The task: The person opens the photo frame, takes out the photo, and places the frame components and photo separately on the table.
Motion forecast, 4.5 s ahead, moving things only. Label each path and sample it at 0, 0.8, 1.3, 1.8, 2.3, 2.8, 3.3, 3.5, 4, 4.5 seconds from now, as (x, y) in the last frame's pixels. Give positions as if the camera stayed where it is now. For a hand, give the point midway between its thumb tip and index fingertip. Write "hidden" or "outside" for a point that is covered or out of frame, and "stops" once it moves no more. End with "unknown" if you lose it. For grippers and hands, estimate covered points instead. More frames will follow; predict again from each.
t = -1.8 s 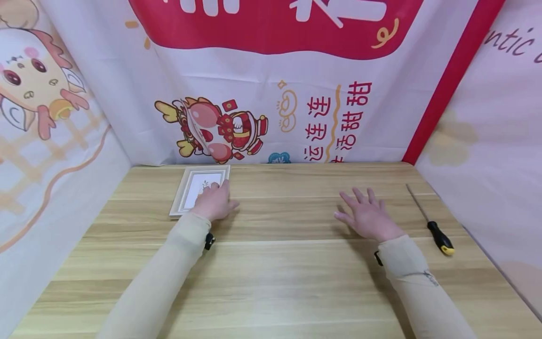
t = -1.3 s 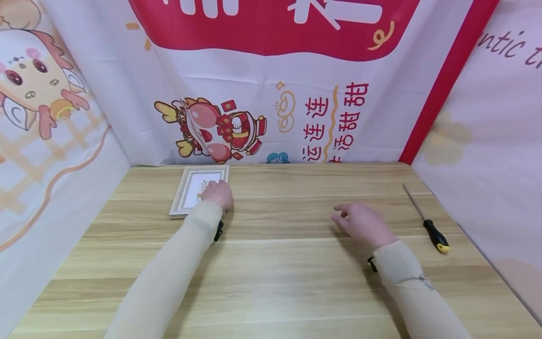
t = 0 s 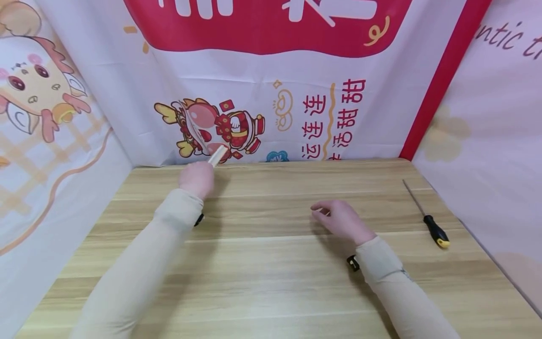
white photo frame: (213, 162) (251, 170) (282, 202) (289, 213) (290, 220) stops
screwdriver with black and yellow handle: (426, 216) (426, 216) (426, 216) (426, 216) (426, 216) (426, 216) (426, 216) (426, 216) (403, 208) (344, 181)
left hand: (204, 175) (231, 173) (261, 205) (269, 215) (268, 225) (266, 216) (269, 222) (268, 227) stops
right hand: (308, 210) (321, 199) (335, 204) (351, 209) (364, 213) (387, 211) (416, 209) (420, 214) (422, 217) (374, 199)

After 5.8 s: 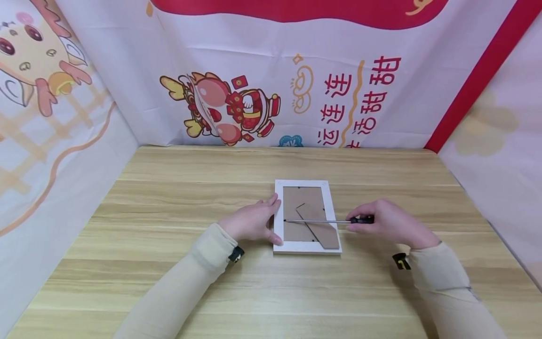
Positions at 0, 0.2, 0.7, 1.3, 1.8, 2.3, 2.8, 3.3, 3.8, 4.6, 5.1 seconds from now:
screwdriver with black and yellow handle: (348, 221) (345, 220) (341, 212) (316, 204) (295, 202) (293, 203) (325, 205) (338, 214) (332, 205) (301, 194) (282, 204)
right hand: (343, 226) (342, 227) (339, 220) (330, 214) (309, 202) (311, 204) (344, 205) (348, 215) (339, 209) (309, 194) (285, 192)

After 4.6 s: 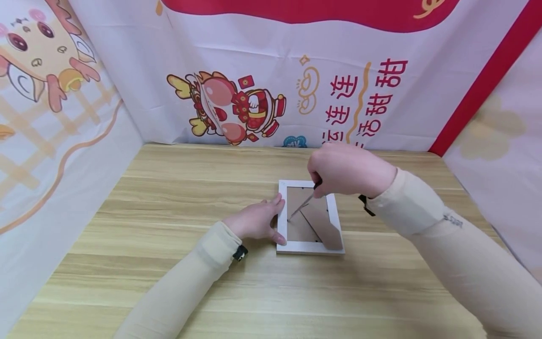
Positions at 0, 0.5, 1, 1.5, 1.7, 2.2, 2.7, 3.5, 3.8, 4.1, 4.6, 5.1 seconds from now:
screwdriver with black and yellow handle: (313, 194) (294, 203) (292, 204) (315, 194) (335, 195) (351, 210) (348, 212) (343, 203) (337, 197) (324, 193) (301, 191) (291, 199)
right hand: (314, 195) (291, 191) (285, 189) (316, 192) (335, 198) (351, 212) (348, 216) (343, 207) (336, 202) (324, 195) (299, 187) (283, 185)

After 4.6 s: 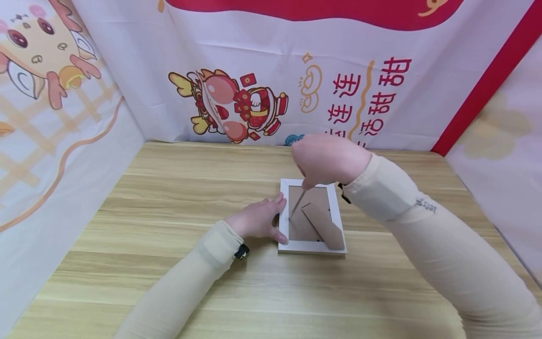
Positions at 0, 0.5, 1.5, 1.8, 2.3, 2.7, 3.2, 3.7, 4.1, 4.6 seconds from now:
screwdriver with black and yellow handle: (304, 191) (294, 199) (352, 189) (376, 190) (405, 197) (406, 201) stops
right hand: (302, 187) (286, 185) (350, 193) (374, 194) (401, 201) (403, 204) (401, 206) (400, 206) (401, 205) (390, 212)

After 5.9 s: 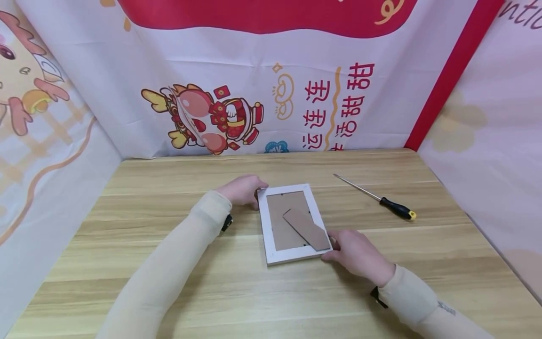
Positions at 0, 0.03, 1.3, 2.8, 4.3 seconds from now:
screwdriver with black and yellow handle: (379, 199) (379, 199) (379, 199) (381, 200) (341, 207)
left hand: (261, 202) (261, 203) (260, 250) (260, 231) (259, 230)
right hand: (317, 248) (318, 246) (317, 200) (382, 201) (341, 210)

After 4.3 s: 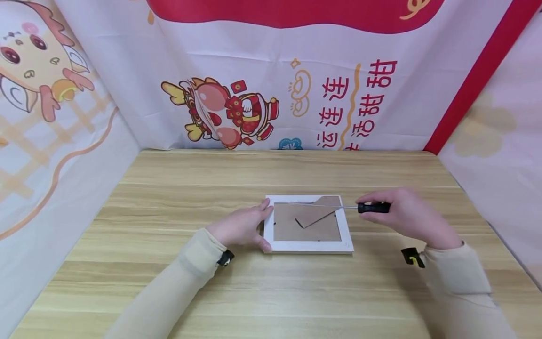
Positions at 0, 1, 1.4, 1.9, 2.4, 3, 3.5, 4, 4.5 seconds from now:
screwdriver with black and yellow handle: (356, 208) (337, 222) (336, 220) (323, 205) (302, 197) (279, 202) (269, 210) (287, 196) (331, 199)
right hand: (354, 211) (337, 225) (334, 224) (323, 215) (305, 202) (279, 196) (258, 194) (289, 194) (333, 203)

